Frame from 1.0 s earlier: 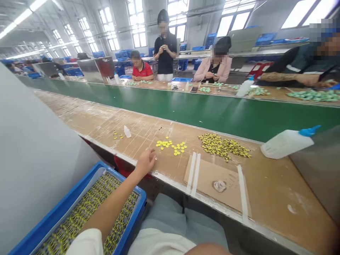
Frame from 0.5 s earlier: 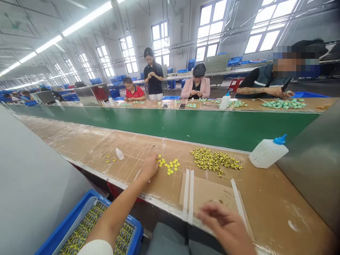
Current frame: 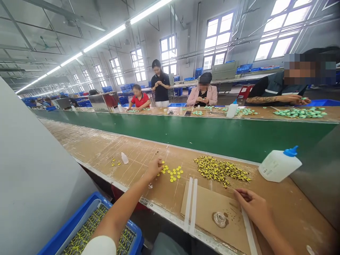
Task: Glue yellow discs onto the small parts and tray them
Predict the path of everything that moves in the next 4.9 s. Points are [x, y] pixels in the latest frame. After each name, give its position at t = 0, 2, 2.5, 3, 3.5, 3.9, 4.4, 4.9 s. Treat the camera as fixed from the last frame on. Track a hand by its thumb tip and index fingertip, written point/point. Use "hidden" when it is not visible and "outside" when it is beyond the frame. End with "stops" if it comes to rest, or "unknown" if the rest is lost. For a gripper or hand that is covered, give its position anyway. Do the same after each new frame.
yellow disc: [163, 163] hidden hidden hidden [194, 222] [192, 213] [192, 204] [195, 195]
small yellow and black figure part: hidden hidden hidden hidden hidden hidden [227, 194] [226, 210]

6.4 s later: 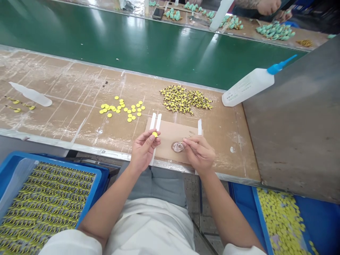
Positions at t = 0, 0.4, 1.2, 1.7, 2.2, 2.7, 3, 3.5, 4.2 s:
yellow disc: [155, 134] [155, 135] [160, 144] [168, 154] [168, 158] [167, 158] [167, 159] [167, 162] [170, 199]
small yellow and black figure part: [183, 143] [184, 143] [187, 143] [184, 153] [176, 158] [173, 159] [171, 160] [171, 161] [171, 191]
left hand: [155, 136]/[155, 130] [155, 137]/[155, 131] [160, 147]/[158, 139] [167, 156]/[167, 148] [168, 161]/[167, 152] [167, 162]/[166, 153] [168, 163]/[165, 154] [169, 167]/[166, 157] [177, 211]/[162, 163]
right hand: [185, 143]/[183, 141] [186, 143]/[186, 141] [189, 144]/[189, 144] [188, 155]/[190, 152] [180, 159]/[182, 157] [177, 161]/[179, 160] [177, 161]/[179, 161] [176, 161]/[177, 161] [173, 188]/[176, 184]

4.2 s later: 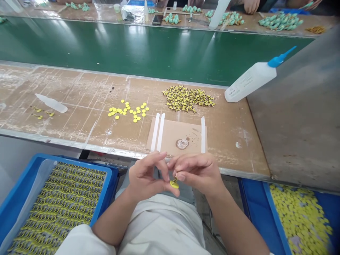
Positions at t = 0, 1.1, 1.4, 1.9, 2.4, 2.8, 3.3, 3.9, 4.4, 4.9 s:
yellow disc: [174, 185] [178, 186] [172, 183] [174, 187] [177, 186] [179, 186] [179, 184] [172, 179] [172, 182] [166, 169]
small yellow and black figure part: [175, 178] [177, 176] [173, 174] [176, 177] [177, 176] [178, 176] [177, 176] [172, 171] [175, 172] [170, 166]
left hand: [181, 197]/[165, 154] [184, 196]/[151, 150] [177, 195]/[150, 138] [178, 199]/[149, 139] [179, 195]/[149, 141] [181, 194]/[150, 143] [180, 192]/[152, 145] [173, 184]/[151, 139] [176, 188]/[157, 148] [169, 174]/[149, 153]
right hand: [177, 176]/[179, 172] [178, 178]/[178, 166] [178, 189]/[183, 185] [182, 186]/[180, 192] [186, 184]/[187, 193] [187, 182]/[188, 191] [187, 180]/[191, 194] [178, 183]/[192, 158] [172, 175]/[173, 162] [171, 170]/[177, 167]

